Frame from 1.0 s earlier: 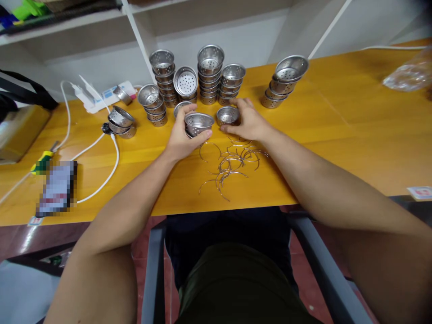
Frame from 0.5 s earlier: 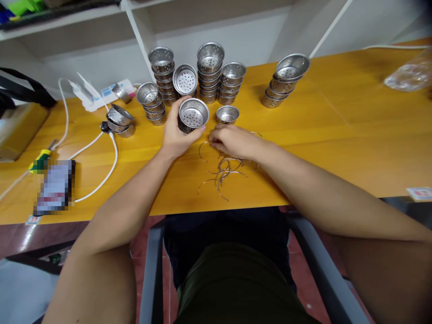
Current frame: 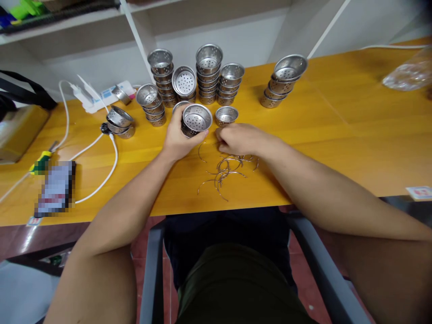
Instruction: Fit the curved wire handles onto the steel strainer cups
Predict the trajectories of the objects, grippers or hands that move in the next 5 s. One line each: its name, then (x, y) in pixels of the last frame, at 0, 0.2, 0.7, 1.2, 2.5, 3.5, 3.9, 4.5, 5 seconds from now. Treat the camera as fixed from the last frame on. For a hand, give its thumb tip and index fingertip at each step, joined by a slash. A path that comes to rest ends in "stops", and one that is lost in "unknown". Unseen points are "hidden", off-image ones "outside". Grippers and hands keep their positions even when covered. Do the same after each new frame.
perforated steel strainer cup: (196, 119) (198, 119) (205, 127) (207, 128) (206, 127) (207, 129) (209, 131) (210, 133) (203, 130)
perforated steel strainer cup: (188, 131) (188, 132) (193, 136) (194, 136) (191, 136) (192, 138) (194, 139) (199, 144) (192, 142)
curved wire handle: (219, 142) (217, 120) (215, 118) (216, 116) (217, 114) (218, 116) (217, 120) (215, 123) (215, 116)
left hand: (206, 135)/(190, 106) (207, 136)/(191, 107) (217, 147)/(203, 117) (217, 146)/(205, 118) (210, 150)/(202, 115) (213, 154)/(207, 119) (216, 154)/(209, 120) (223, 161)/(212, 125) (213, 154)/(207, 123)
right hand: (224, 143)/(221, 143) (222, 124)/(214, 121) (210, 121)/(209, 122) (215, 119)/(212, 123) (210, 119)/(211, 121) (212, 119)/(215, 122) (210, 121)/(212, 123) (210, 124)/(213, 125) (208, 137)/(215, 131)

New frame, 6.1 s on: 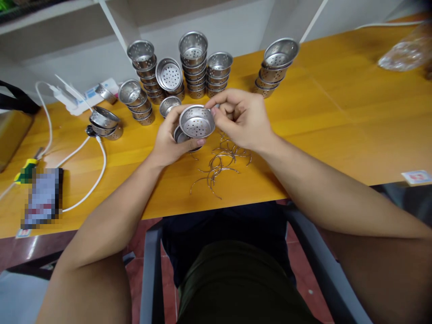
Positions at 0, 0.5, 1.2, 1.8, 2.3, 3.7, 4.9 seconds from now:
perforated steel strainer cup: (197, 121) (203, 126) (202, 131) (195, 128) (194, 128) (185, 120) (214, 90)
perforated steel strainer cup: (180, 136) (184, 135) (192, 144) (189, 144) (189, 144) (185, 138) (199, 142)
curved wire handle: (209, 109) (208, 113) (205, 123) (202, 126) (199, 127) (191, 122) hidden
left hand: (202, 153)/(194, 109) (205, 152)/(198, 116) (216, 155)/(207, 120) (208, 149)/(201, 122) (208, 148)/(200, 124) (203, 137)/(189, 113) (210, 159)/(205, 129)
right hand: (197, 114)/(205, 116) (200, 120)/(205, 120) (196, 124)/(202, 124) (197, 131)/(209, 125) (194, 137)/(207, 129) (196, 143)/(192, 131) (212, 107)/(214, 104)

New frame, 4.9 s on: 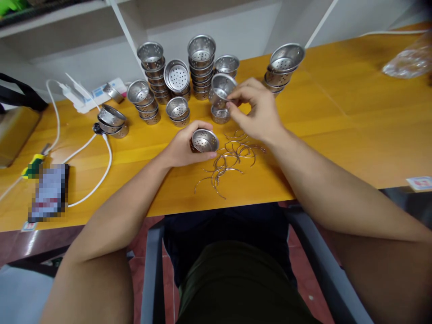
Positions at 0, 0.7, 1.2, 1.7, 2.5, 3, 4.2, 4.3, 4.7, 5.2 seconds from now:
perforated steel strainer cup: (222, 90) (219, 98) (207, 108) stops
perforated steel strainer cup: (205, 141) (206, 138) (203, 133) (202, 134) (184, 114) (192, 120) (196, 121) stops
perforated steel strainer cup: (220, 114) (220, 114) (220, 114) (246, 103) (268, 106) stops
curved wire handle: hidden hidden hidden hidden hidden hidden hidden hidden (235, 135) (227, 104)
left hand: (215, 159)/(211, 129) (214, 163)/(209, 117) (211, 156)/(204, 116) (213, 154)/(204, 116) (199, 131)/(176, 95) (206, 137)/(188, 99) (203, 144)/(191, 107) (203, 145)/(192, 108) (204, 145)/(192, 107) (205, 141)/(191, 109)
right hand: (219, 108)/(220, 105) (220, 115)/(212, 116) (212, 121)/(204, 121) (244, 116)/(242, 116) (232, 133)/(229, 135) (241, 142)/(241, 148) (241, 133)/(232, 130) (245, 135)/(238, 132) (245, 140)/(245, 142) (223, 110)/(228, 114)

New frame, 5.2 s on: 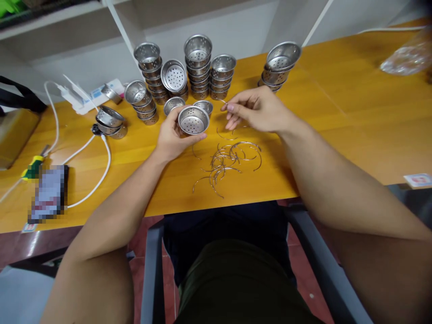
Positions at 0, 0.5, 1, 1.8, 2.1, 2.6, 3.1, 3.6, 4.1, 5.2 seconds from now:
perforated steel strainer cup: (193, 121) (196, 125) (199, 127) (194, 127) (195, 128) (194, 128) (191, 123) (217, 89) (204, 103) (204, 102)
curved wire handle: (223, 103) (208, 114) (207, 115) (204, 127) (202, 130) (199, 131) (196, 126) hidden hidden hidden
left hand: (203, 141)/(189, 109) (206, 146)/(196, 115) (210, 148)/(199, 116) (212, 140)/(200, 120) (211, 148)/(199, 116) (210, 145)/(198, 115) (207, 138)/(193, 111) (200, 132)/(187, 109) (197, 131)/(190, 113) (196, 132)/(192, 115)
right hand: (219, 110)/(224, 113) (203, 121)/(202, 124) (205, 124)/(202, 122) (198, 133)/(204, 130) (196, 138)/(206, 132) (195, 138)/(204, 135) (200, 134)/(195, 131) (212, 105)/(212, 97) (206, 111)/(200, 102) (234, 104)/(244, 101)

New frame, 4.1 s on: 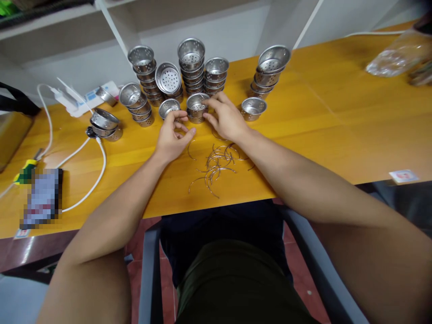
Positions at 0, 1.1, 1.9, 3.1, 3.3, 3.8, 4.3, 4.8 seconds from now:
perforated steel strainer cup: (253, 109) (250, 109) (178, 119) (188, 128) (190, 130) (196, 137) (193, 130) (198, 131)
curved wire handle: hidden hidden hidden (211, 108) (203, 113) (202, 121) (201, 117) (202, 123)
left hand: (192, 132)/(185, 115) (191, 134)/(187, 117) (196, 131)/(175, 101) (199, 146)/(191, 115) (199, 148)/(198, 125) (207, 157)/(202, 124) (208, 150)/(193, 117) (211, 152)/(197, 121)
right hand: (201, 113)/(195, 104) (228, 106)/(238, 103) (209, 140)/(206, 137) (205, 113)/(216, 113) (200, 118)/(208, 117) (201, 128)/(205, 125) (197, 126)/(202, 123) (194, 127)/(196, 120)

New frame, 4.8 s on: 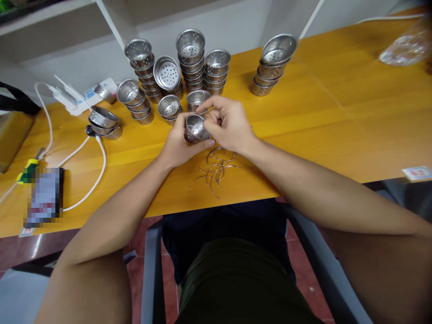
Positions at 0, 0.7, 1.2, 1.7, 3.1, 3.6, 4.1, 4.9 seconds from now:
perforated steel strainer cup: (196, 129) (193, 128) (192, 127) (189, 126) (192, 127) (190, 123) (187, 121) (207, 81)
curved wire handle: (202, 120) (197, 131) (196, 131) (194, 130) (195, 131) (195, 126) (191, 127) hidden
left hand: (212, 149)/(197, 117) (205, 147)/(198, 117) (205, 146)/(196, 116) (200, 143)/(193, 114) (203, 145)/(195, 115) (205, 139)/(192, 109) (201, 137)/(190, 109) (201, 135)/(198, 118)
right hand: (194, 124)/(196, 117) (199, 141)/(205, 132) (195, 141)/(202, 132) (194, 141)/(202, 134) (194, 141)/(202, 136) (197, 137)/(199, 129) (199, 143)/(195, 136) (212, 96)/(206, 98)

